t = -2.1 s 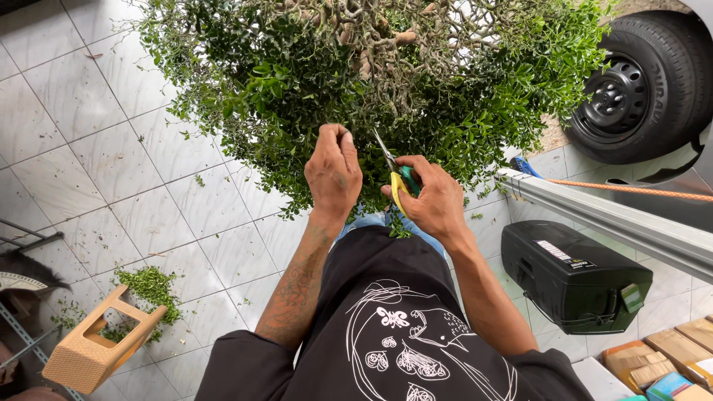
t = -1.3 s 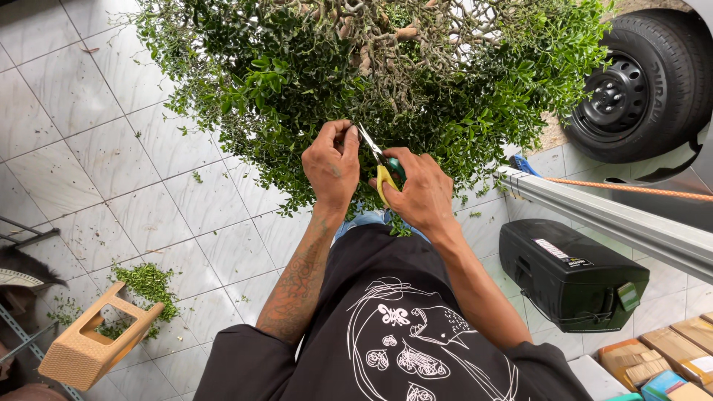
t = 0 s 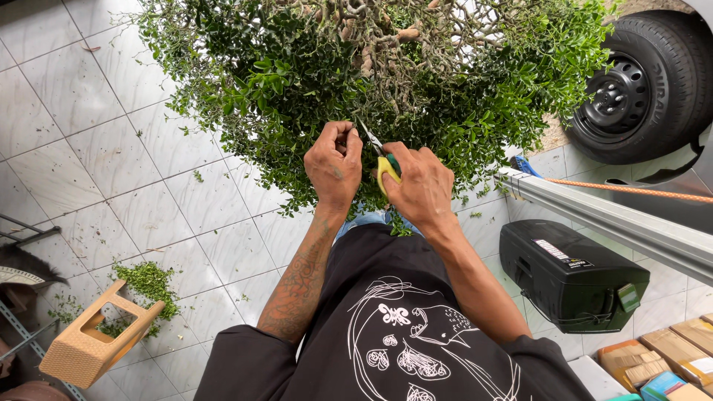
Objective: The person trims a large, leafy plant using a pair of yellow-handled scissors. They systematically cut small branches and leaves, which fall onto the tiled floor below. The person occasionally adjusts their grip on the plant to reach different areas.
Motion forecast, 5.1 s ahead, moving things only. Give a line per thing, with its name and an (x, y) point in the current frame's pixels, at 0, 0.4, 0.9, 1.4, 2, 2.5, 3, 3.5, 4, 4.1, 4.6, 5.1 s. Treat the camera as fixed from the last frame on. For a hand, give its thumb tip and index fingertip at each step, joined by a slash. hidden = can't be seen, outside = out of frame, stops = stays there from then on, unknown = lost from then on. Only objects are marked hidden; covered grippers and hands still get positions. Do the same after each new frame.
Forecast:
yellow and green handled scissors: (383, 159) (400, 158) (403, 163) (399, 171) (395, 174) (396, 176) (391, 178) (392, 178) (391, 178) (389, 176) stops
left hand: (349, 131)/(353, 128) (349, 121)/(351, 129) (352, 141)/(360, 152) (355, 127)/(351, 123) (348, 135)/(349, 137) (360, 126)/(350, 121) (358, 125)/(347, 117) (350, 125)/(346, 120) (357, 124)/(354, 123) (356, 129)/(354, 130) (346, 117)/(353, 111) (341, 114)/(348, 124)
right hand: (387, 173)/(386, 149) (384, 169)/(402, 149) (386, 174)/(405, 152) (383, 182)/(403, 160) (381, 185)/(398, 164) (381, 189)/(399, 165) (378, 191)/(392, 167) (378, 191)/(392, 166) (377, 191)/(391, 165) (376, 189)/(390, 164) (373, 186)/(389, 162) (378, 183)/(393, 160)

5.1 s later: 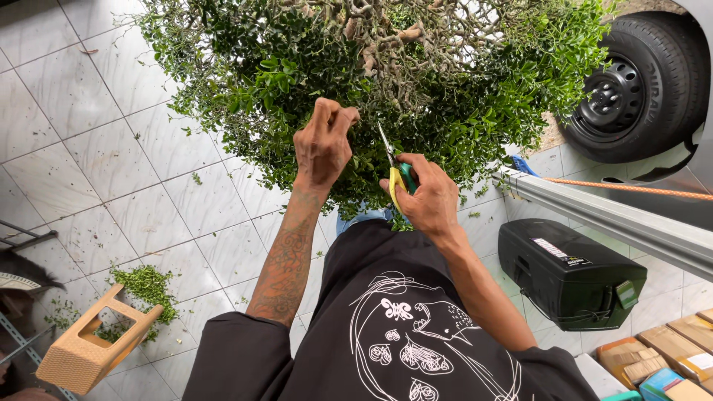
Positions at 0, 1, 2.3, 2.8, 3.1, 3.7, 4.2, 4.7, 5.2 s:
yellow and green handled scissors: (396, 168) (411, 173) (391, 176) (382, 168) (383, 167) (415, 182) (413, 170) (417, 154) (413, 154)
left hand: (346, 112)/(354, 121) (374, 126)/(374, 127) (352, 130)/(355, 129) (350, 127)/(356, 129) (351, 130)/(356, 133) (371, 126)/(374, 134) (373, 129)/(377, 134) (385, 122)/(380, 126) (369, 128)/(371, 123)
right hand: (383, 180)/(397, 157) (395, 186)/(413, 163) (389, 180)/(384, 175) (379, 168)/(381, 169) (376, 168)/(379, 172) (404, 194)/(410, 173) (398, 183)/(415, 162) (417, 166)/(419, 140) (415, 165)/(412, 140)

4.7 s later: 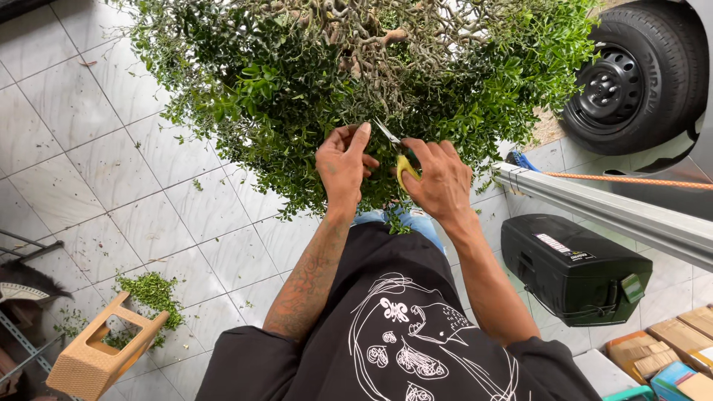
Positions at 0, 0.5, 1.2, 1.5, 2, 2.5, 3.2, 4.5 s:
yellow and green handled scissors: (402, 156) (398, 156) (401, 158) (401, 170) (398, 162) (399, 170) (394, 178) (389, 162)
left hand: (368, 125)/(364, 130) (354, 132)/(356, 127) (360, 132)/(360, 129) (366, 132)/(364, 132) (364, 133)/(365, 131) (363, 135)/(364, 132) (356, 138)/(359, 137) (358, 131)/(360, 130)
right hand: (403, 168)/(404, 142) (401, 167)/(396, 142) (389, 172)/(402, 148) (392, 184)/(406, 158) (401, 177)/(402, 151) (388, 181)/(404, 159) (385, 190)/(389, 171) (389, 175)/(390, 152)

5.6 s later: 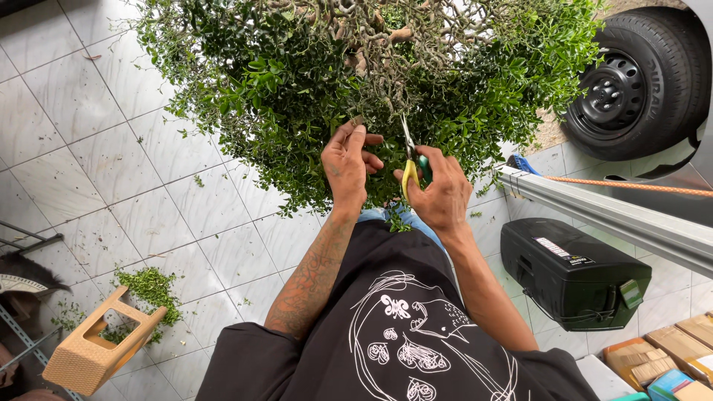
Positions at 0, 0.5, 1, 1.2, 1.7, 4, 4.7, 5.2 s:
yellow and green handled scissors: (411, 159) (429, 182) (466, 194) (474, 197) (497, 192) (436, 50) outside outside
left hand: (362, 129)/(367, 122) (402, 163)/(401, 141) (415, 169)/(417, 133) (429, 194)/(445, 160) (426, 224)/(425, 213) outside outside outside
right hand: (396, 170)/(415, 151) (421, 193)/(439, 168) (448, 199)/(475, 186) (456, 198)/(481, 188) (503, 177)/(503, 181) (412, 59)/(439, 26) outside outside

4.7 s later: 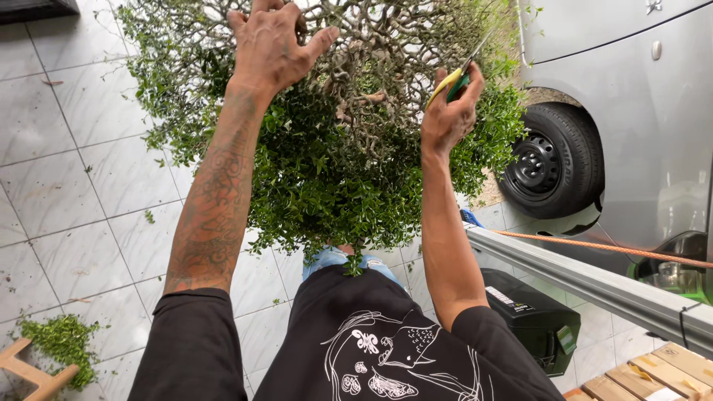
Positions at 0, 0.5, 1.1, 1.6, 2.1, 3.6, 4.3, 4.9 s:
yellow and green handled scissors: (458, 75) (462, 69) (528, 184) hidden hidden (499, 165) (405, 189) (380, 181)
left hand: (335, 30)/(302, 24) (338, 33)/(312, 9) (214, 84)/(202, 66) (252, 188)/(240, 190) (256, 191)/(257, 190) (320, 219)/(323, 223) (354, 182)/(335, 163) (371, 186)/(369, 190)
right hand: (446, 70)/(467, 65) (450, 65)/(475, 60) (519, 178)/(529, 183) (420, 223)/(415, 231) (460, 210)/(455, 218) (499, 155)/(506, 161) (401, 197)/(411, 176) (384, 188)/(387, 172)

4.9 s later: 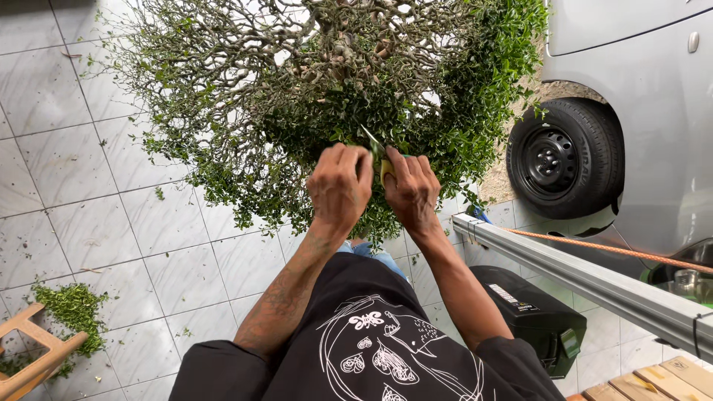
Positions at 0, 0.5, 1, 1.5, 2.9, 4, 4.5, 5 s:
yellow and green handled scissors: (382, 158) (381, 180) (407, 191) (381, 181) (377, 184) (358, 193) (357, 195) (377, 210)
left hand: (370, 159)/(368, 164) (354, 167)/(329, 145) (366, 188)/(365, 180) (332, 145)/(328, 137) (343, 162)/(334, 160) (324, 185)/(320, 184) (330, 190)/(328, 196) (344, 237)/(336, 237)
right hand: (387, 167)/(390, 149) (379, 194)/(386, 170) (390, 194)/(415, 176) (374, 190)/(391, 172) (372, 197)/(380, 174) (354, 206)/(362, 183) (352, 206)/(363, 184) (373, 222)/(380, 198)

